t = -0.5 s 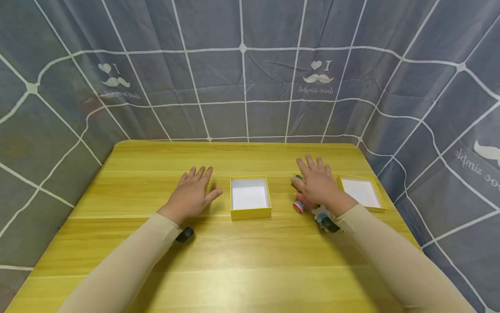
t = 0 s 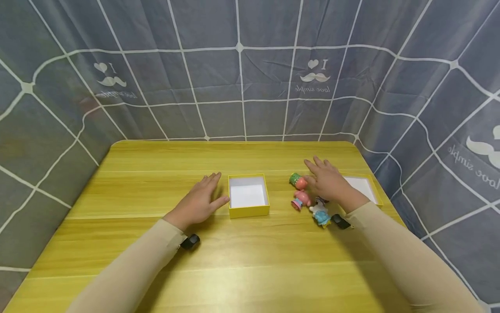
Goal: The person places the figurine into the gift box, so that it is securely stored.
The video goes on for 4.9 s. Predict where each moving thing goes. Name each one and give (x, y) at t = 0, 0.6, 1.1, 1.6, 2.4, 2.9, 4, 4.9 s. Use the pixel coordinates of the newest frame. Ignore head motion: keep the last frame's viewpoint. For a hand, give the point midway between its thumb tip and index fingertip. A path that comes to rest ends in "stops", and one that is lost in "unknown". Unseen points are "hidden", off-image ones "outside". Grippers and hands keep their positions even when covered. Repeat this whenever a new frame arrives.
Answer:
yellow figurine in blue and white costume: (320, 215) (320, 215) (320, 215) (320, 215) (319, 212) (319, 212) (297, 185) (276, 183)
left hand: (221, 185) (229, 190) stops
right hand: (302, 169) (310, 175) (312, 182) (315, 201) (312, 216) (313, 216) (293, 185) (268, 178)

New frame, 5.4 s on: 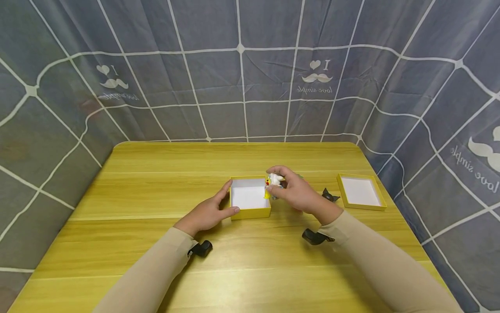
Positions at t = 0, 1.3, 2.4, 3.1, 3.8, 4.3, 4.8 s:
yellow figurine in blue and white costume: (273, 185) (248, 192) (240, 199) stops
right hand: (265, 180) (243, 188) (238, 196) (237, 198) stops

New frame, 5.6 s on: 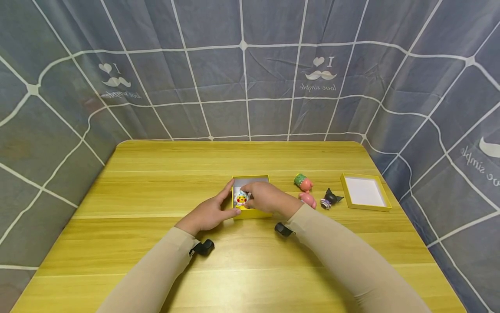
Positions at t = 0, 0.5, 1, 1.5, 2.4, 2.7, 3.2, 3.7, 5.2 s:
right hand: (239, 199) (239, 198) (239, 197) (244, 187) (280, 177) (289, 179) (300, 186) (302, 192) (301, 200)

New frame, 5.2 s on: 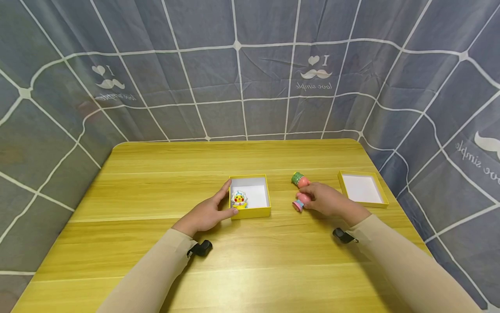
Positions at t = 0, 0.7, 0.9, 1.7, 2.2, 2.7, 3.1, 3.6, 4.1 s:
pink and white figurine: (302, 202) (303, 203) (303, 204) (300, 204) (301, 205) (301, 198) (300, 189) (289, 184) (278, 181)
right hand: (298, 199) (298, 201) (300, 202) (298, 201) (299, 199) (295, 193) (294, 188) (285, 178) (274, 177)

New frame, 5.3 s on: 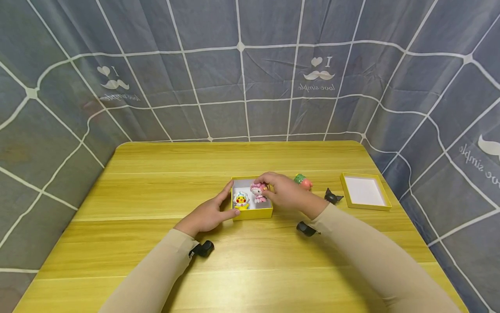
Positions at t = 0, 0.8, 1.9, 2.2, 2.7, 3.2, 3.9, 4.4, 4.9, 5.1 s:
pink and white figurine: (259, 192) (256, 200) stops
right hand: (255, 189) (253, 197) (254, 199) (252, 198) (254, 197) stops

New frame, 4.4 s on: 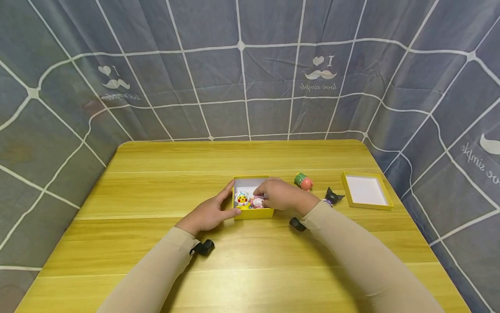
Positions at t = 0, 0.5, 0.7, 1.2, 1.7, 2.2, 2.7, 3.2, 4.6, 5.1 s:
right hand: (256, 200) (256, 200) (256, 200) (256, 201) (256, 196) (275, 176) (298, 172) (316, 178) (328, 200) (327, 202)

